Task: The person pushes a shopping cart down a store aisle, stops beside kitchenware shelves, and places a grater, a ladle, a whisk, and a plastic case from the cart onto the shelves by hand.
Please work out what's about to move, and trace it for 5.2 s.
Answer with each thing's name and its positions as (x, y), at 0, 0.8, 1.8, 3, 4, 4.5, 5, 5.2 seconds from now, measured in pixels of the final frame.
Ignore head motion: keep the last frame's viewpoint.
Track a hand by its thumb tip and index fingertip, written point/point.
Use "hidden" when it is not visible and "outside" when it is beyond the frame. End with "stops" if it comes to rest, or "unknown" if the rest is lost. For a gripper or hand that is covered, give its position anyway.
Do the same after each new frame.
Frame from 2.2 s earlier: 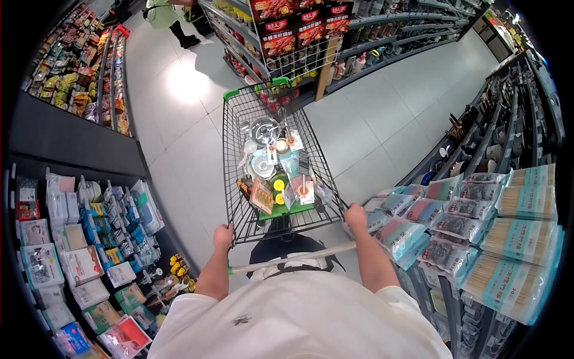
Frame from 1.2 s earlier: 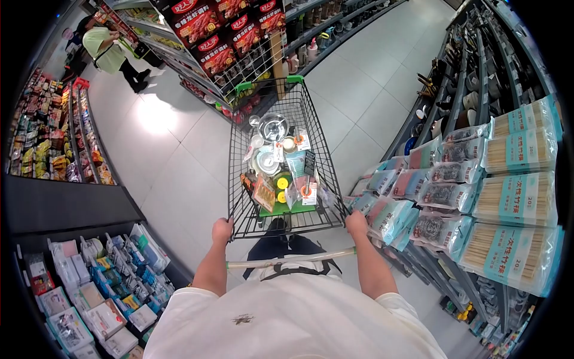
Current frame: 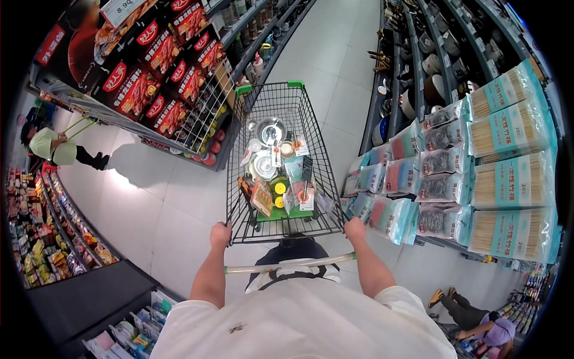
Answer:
wire shopping cart with green trim: (280, 168) (295, 137) (320, 77) (336, 34) (341, 20) (334, 13) (328, 7) (327, 5)
left hand: (230, 223)/(226, 230) (236, 181)/(230, 189) (265, 99)/(257, 106) (288, 40)/(281, 44) (300, 21)/(293, 25) (293, 16)/(286, 19) (289, 10)/(284, 13) (290, 8)/(285, 11)
right hand: (351, 224)/(349, 224) (355, 205)/(354, 205) (372, 134)/(370, 138) (373, 74)/(370, 78) (375, 52)/(372, 56) (367, 41)/(365, 45) (361, 32)/(359, 35) (360, 29)/(358, 33)

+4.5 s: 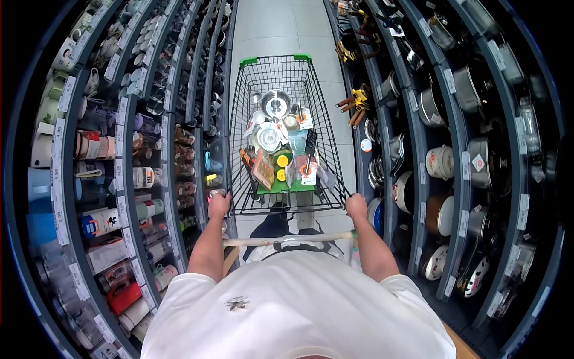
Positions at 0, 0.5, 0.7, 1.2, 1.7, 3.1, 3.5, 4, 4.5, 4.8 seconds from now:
wire shopping cart with green trim: (283, 139) (267, 121) (265, 115) (260, 93) (256, 65) (248, 21) (249, 10) (255, 4) outside outside
left hand: (230, 193)/(224, 197) (216, 175)/(212, 179) (214, 169)/(211, 173) (213, 147)/(208, 153) (210, 115)/(206, 122) (207, 58)/(203, 66) (209, 43)/(205, 50) (215, 32)/(211, 39) (221, 16)/(217, 22) (226, 8)/(222, 14)
right hand: (352, 201)/(349, 203) (340, 180)/(338, 184) (338, 174)/(336, 178) (335, 146)/(333, 150) (329, 104)/(327, 109) (309, 45)/(308, 50) (306, 32)/(307, 37) (307, 21)/(307, 26) (307, 11)/(308, 15) (310, 3)/(310, 7)

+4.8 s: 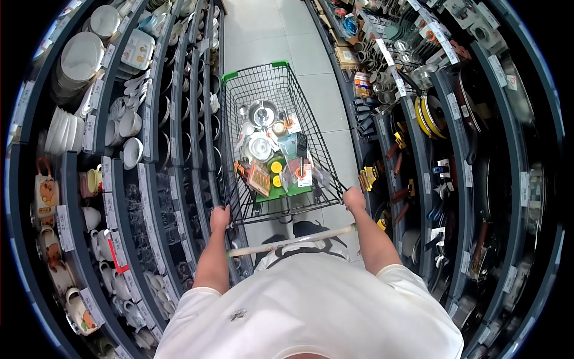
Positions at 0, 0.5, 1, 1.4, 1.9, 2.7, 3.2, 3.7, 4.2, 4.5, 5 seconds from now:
wire shopping cart with green trim: (273, 147) (272, 122) (274, 94) (273, 79) (276, 64) (284, 47) (282, 43) (269, 45) (259, 48) (257, 39) (272, 39)
left hand: (228, 206)/(224, 210) (225, 176)/(220, 181) (223, 140)/(218, 147) (226, 121)/(221, 128) (232, 96)/(228, 103) (248, 70)/(247, 77) (241, 66)/(241, 71) (228, 71)/(228, 75) (217, 73)/(216, 79) (214, 78)/(214, 81) (225, 68)/(219, 76)
right hand: (349, 195)/(348, 198) (346, 171)/(345, 173) (343, 143)/(341, 147) (345, 129)/(345, 131) (346, 105)/(349, 108) (345, 80)/(348, 82) (336, 77)/(340, 79) (330, 79)/(334, 82) (327, 85)/(331, 87) (322, 71)/(324, 75) (328, 71)/(329, 76)

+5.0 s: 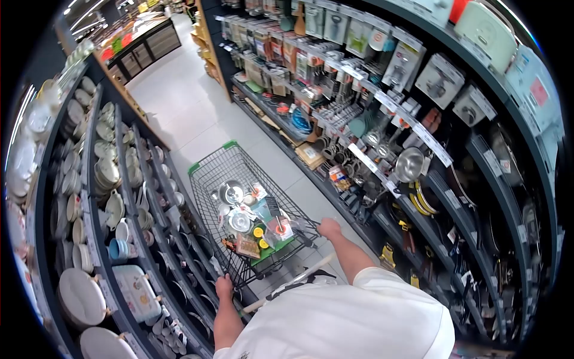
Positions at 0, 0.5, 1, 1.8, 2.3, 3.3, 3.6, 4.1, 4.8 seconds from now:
wire shopping cart with green trim: (249, 218) (252, 215) (251, 215) (259, 209) stops
metal grater with white and orange card: (276, 217) (276, 217) (276, 217) (276, 217) (276, 217) (276, 217) (294, 216) (297, 216) (303, 223)
left hand: (228, 274)/(226, 280) (229, 272)/(227, 276) (230, 272)/(227, 275) (228, 266)/(225, 268) (226, 261)/(223, 263) (232, 258)/(229, 262) (231, 256)/(228, 261) (231, 257)/(227, 260) (221, 285)/(216, 282)
right hand: (321, 227)/(324, 229) (317, 223)/(325, 225) (319, 223)/(325, 225) (323, 230)/(330, 234) (324, 235)/(331, 239) (303, 217)/(302, 212) (293, 226)/(291, 223) (294, 220)/(295, 219) (302, 224)/(298, 218)

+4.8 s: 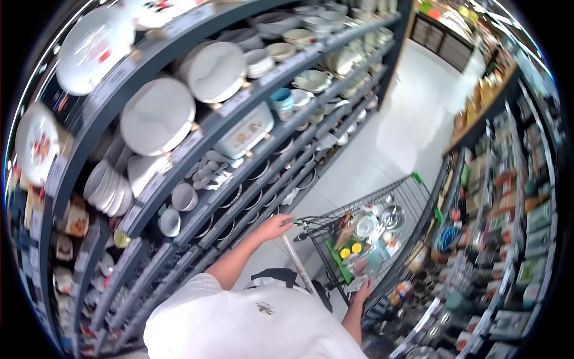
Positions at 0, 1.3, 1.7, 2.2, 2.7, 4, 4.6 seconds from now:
wire shopping cart with green trim: (370, 238) (372, 238) (372, 238) (372, 238) (370, 237) (378, 241) (379, 247)
metal grater with white and orange card: (361, 279) (367, 279) (367, 280) (366, 281) (365, 286) (368, 292) (372, 316)
right hand: (364, 282)/(369, 275) (370, 278)/(371, 274) (372, 279)/(373, 275) (374, 283)/(373, 278) (372, 284)/(373, 280) (366, 302)/(374, 295) (371, 333)/(373, 321)

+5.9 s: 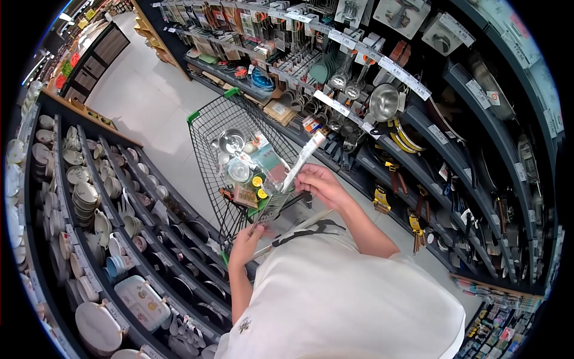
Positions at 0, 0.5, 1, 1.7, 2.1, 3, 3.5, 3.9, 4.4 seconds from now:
wire shopping cart with green trim: (248, 167) (248, 167) (248, 167) (248, 167) (248, 161) (241, 142) (234, 127) (223, 113) (211, 103)
metal grater with white and orange card: (289, 180) (284, 176) (291, 170) (304, 162) (308, 156) (303, 117) (294, 103) (267, 81) (246, 67)
left hand: (262, 226)/(269, 224) (271, 223)/(278, 229) (273, 216)/(271, 201) (266, 214)/(261, 203) (225, 231)/(221, 229) (216, 210)/(214, 204) (205, 192)/(205, 187) (191, 176)/(191, 166) (182, 160)/(181, 155)
right hand: (301, 176)/(292, 173) (285, 178)/(281, 168) (284, 181)/(280, 164) (303, 169)/(303, 162) (307, 161)/(307, 155) (304, 118)/(304, 114) (294, 103)/(295, 101) (267, 80)/(269, 81) (246, 66)/(248, 66)

